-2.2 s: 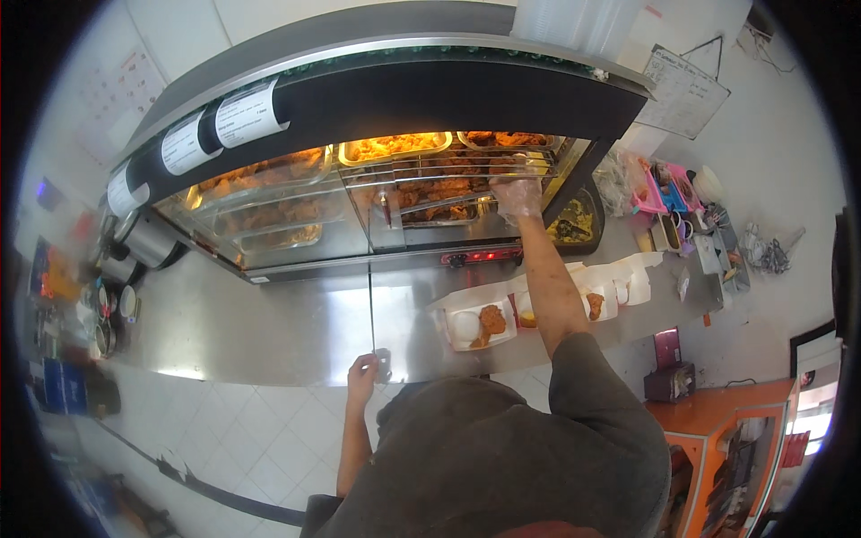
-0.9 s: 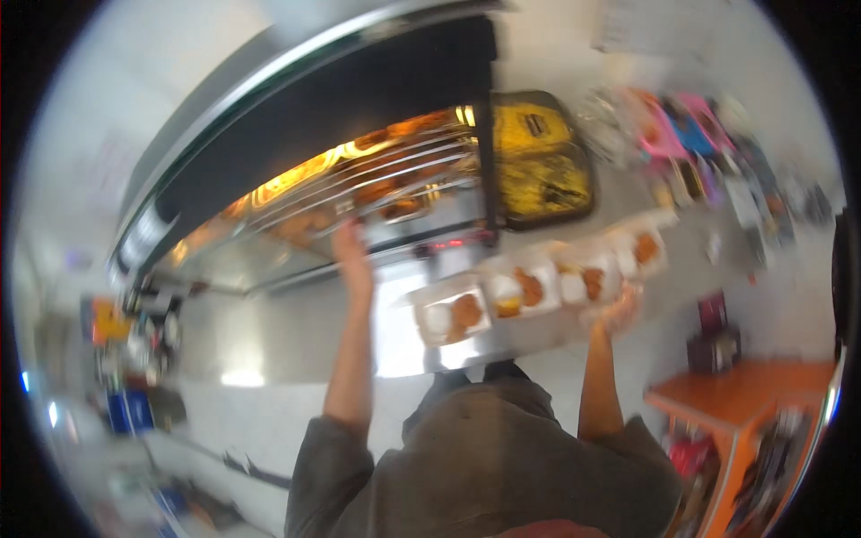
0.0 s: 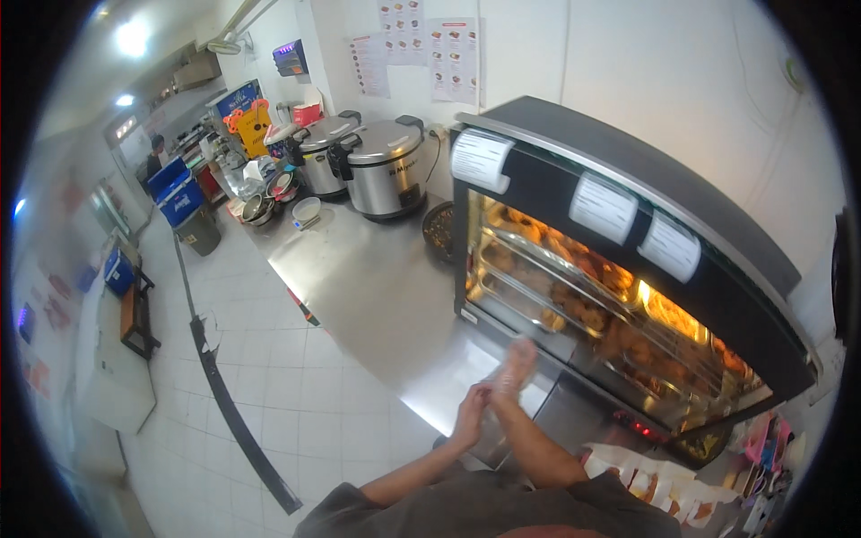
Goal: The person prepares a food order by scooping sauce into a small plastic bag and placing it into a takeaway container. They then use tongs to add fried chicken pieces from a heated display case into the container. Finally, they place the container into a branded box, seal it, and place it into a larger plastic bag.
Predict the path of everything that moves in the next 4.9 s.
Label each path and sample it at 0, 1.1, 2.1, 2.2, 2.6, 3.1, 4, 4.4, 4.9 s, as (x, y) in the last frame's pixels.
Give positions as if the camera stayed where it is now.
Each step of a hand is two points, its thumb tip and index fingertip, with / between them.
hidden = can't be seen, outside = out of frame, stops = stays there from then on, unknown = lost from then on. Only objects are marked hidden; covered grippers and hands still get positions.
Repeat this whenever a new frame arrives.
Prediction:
printed order receipt: (480, 160) (492, 180) hidden hidden hidden (783, 453) (782, 451) (762, 465) (726, 483)
left hand: (479, 391)/(492, 386) (464, 231)/(465, 232) unknown
right hand: (513, 349)/(522, 342) (513, 216)/(525, 200) unknown

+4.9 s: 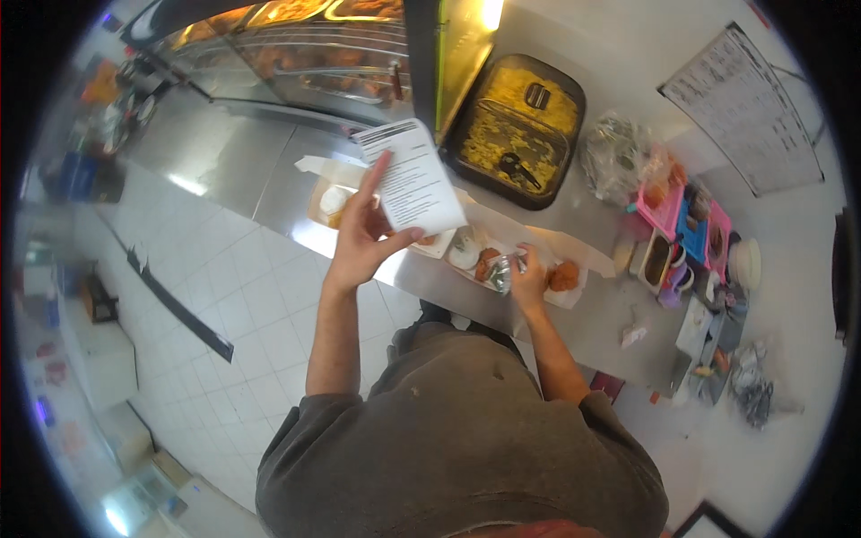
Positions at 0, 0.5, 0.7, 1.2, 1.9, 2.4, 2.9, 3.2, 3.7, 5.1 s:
printed order receipt: (410, 178) (446, 204) (518, 256) (576, 316) (583, 319) stops
blue ballpoint pen: hidden hidden hidden hidden (683, 343) (587, 344) (594, 340) (600, 341) (601, 342) (587, 347)
small bag of green sauce: (499, 273) (542, 276) stops
left hand: (424, 237)/(394, 155) (449, 262)/(428, 179) (512, 307)/(507, 231) (565, 334)/(576, 307) (573, 340)/(581, 310) stops
right hand: (515, 256)/(519, 250) (629, 242)/(641, 237) (662, 232)/(682, 227) (680, 311)/(684, 309) (678, 316)/(675, 320) (584, 326)/(584, 330) (594, 324)/(593, 327) (599, 324)/(595, 327) (603, 324)/(597, 329) (584, 330)/(584, 334)

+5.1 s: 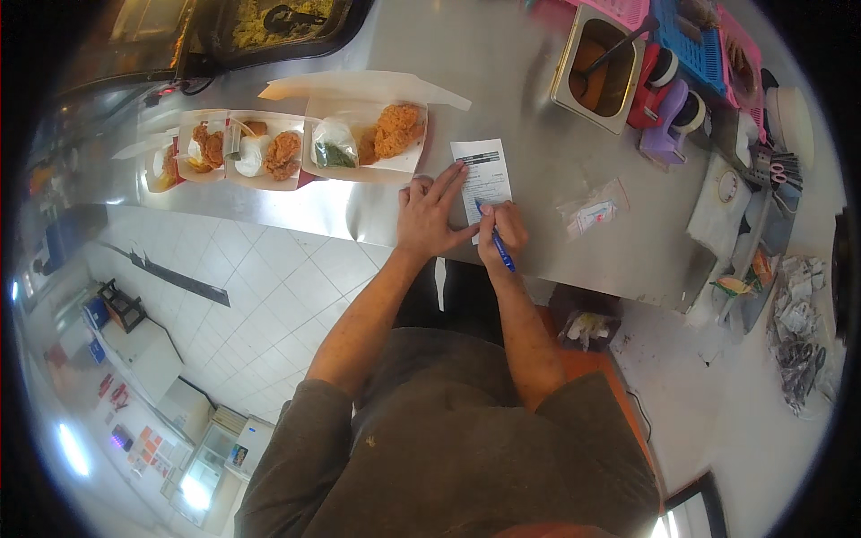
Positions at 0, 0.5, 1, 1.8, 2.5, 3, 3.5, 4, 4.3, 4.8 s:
large branded takeaway box: (366, 136) (366, 136) (366, 136) (366, 136) (366, 136) (366, 136) (366, 136) (366, 136) (369, 133) (404, 200)
printed order receipt: (484, 184) (483, 185) (484, 185) (483, 186) (484, 189) (484, 188) (484, 186) (521, 145) (532, 137) (532, 137)
blue ballpoint pen: (496, 237) (498, 235) (505, 254) (501, 250) (520, 247) (527, 248) (505, 255) (509, 187) (525, 160) (525, 160)
left hand: (473, 222)/(463, 169) (475, 227)/(463, 169) (478, 237)/(464, 169) (477, 234)/(463, 168) (480, 238)/(464, 168) (479, 238)/(463, 168) (476, 234)/(463, 167) (438, 225)/(424, 186) (321, 166)/(319, 155) (327, 194)/(316, 175)
right hand: (487, 209)/(488, 215) (495, 207)/(494, 212) (500, 223)/(496, 225) (498, 219)/(496, 224) (521, 214)/(517, 220) (524, 217)/(516, 223) (498, 224)/(494, 228) (517, 189)/(512, 160) (436, 109)/(420, 58) (452, 230)/(438, 196)

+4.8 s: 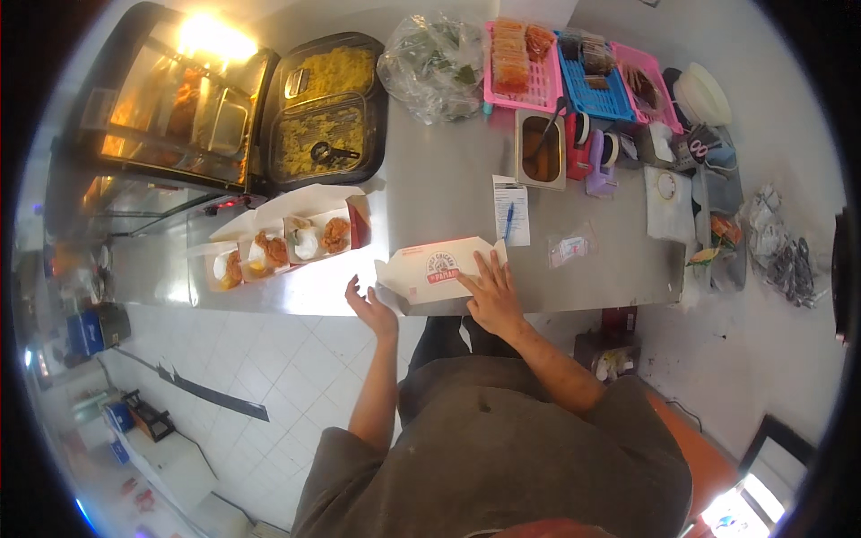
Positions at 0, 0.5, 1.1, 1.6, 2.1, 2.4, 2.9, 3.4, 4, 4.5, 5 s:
large branded takeaway box: (441, 270) (441, 268) (441, 273) (444, 276) (445, 273) (446, 277) (445, 259) (438, 242) (424, 240) (440, 160) (440, 160)
branded takeaway box: (324, 231) (324, 231) (324, 231) (324, 231) (324, 231) (324, 231) (324, 231) (324, 231) (324, 231) (324, 231) (358, 235)
left hand: (378, 284)/(366, 272) (411, 277)/(405, 264) (406, 281)/(408, 273) (415, 288)/(408, 258) (426, 304)/(451, 264) (437, 311)/(458, 285) (456, 292)/(454, 267) (454, 274)/(442, 244) (435, 267)/(403, 238) (316, 266)/(326, 261) (341, 246)/(336, 239)
right hand: (475, 292)/(460, 269) (475, 262)/(481, 254) (481, 259)/(482, 258) (479, 266)/(487, 254) (481, 293)/(472, 274) (489, 293)/(483, 285) (610, 172)/(605, 172) (595, 201)/(593, 204) (450, 241)/(455, 229) (347, 191)/(346, 150) (382, 279)/(366, 251)

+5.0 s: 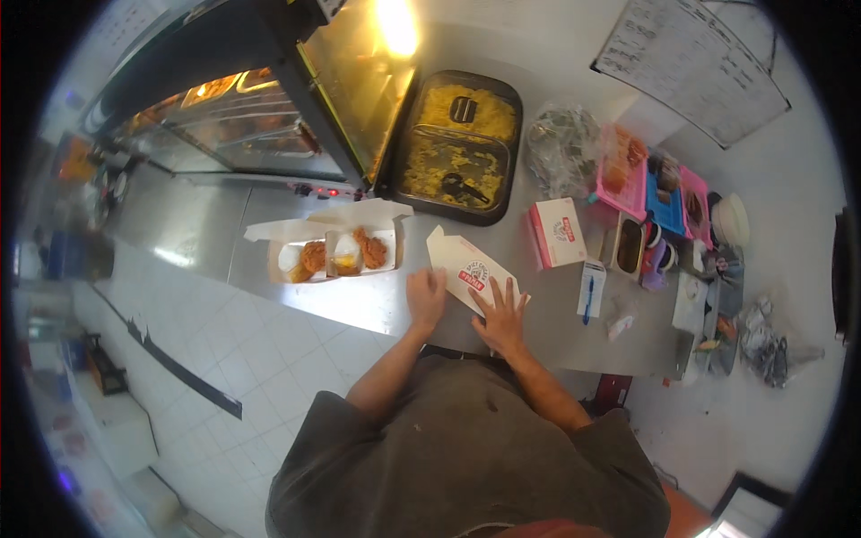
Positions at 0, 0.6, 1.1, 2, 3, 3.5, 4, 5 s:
branded takeaway box: (474, 273) (481, 290) (480, 289) (482, 295) (497, 306) (562, 267) (563, 256) (568, 227)
left hand: (445, 277)/(437, 268) (463, 287)/(457, 271) (446, 281)/(446, 279) (451, 323)/(485, 293) (502, 336)/(499, 305) (564, 303)/(572, 270) (574, 281)/(556, 248) (404, 282)/(390, 265)
right hand: (479, 318)/(472, 289) (508, 296)/(511, 291) (520, 284)/(520, 281) (507, 323)/(502, 310) (656, 277)/(655, 273) (625, 293)/(623, 293) (583, 264)/(581, 260) (435, 248)/(438, 231)

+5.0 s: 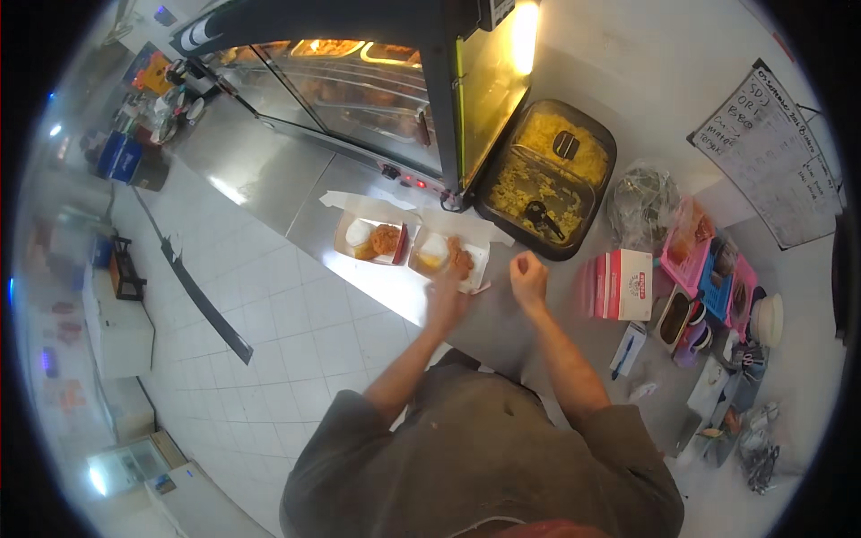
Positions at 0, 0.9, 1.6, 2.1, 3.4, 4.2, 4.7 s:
branded takeaway box: (448, 256) (462, 259) (509, 312) (516, 309) (519, 316) (560, 354) (590, 357)
left hand: (465, 289)/(457, 270) (434, 252)/(434, 246) (505, 319)/(498, 309) (496, 307)/(486, 289) (480, 338)/(518, 320) (533, 373)/(553, 357) (565, 384)/(585, 360)
right hand: (503, 267)/(510, 252) (497, 280)/(498, 279) (542, 319)/(548, 316) (545, 311)/(544, 307) (530, 345)/(527, 322) (687, 357)/(686, 355) (672, 370)/(669, 370)

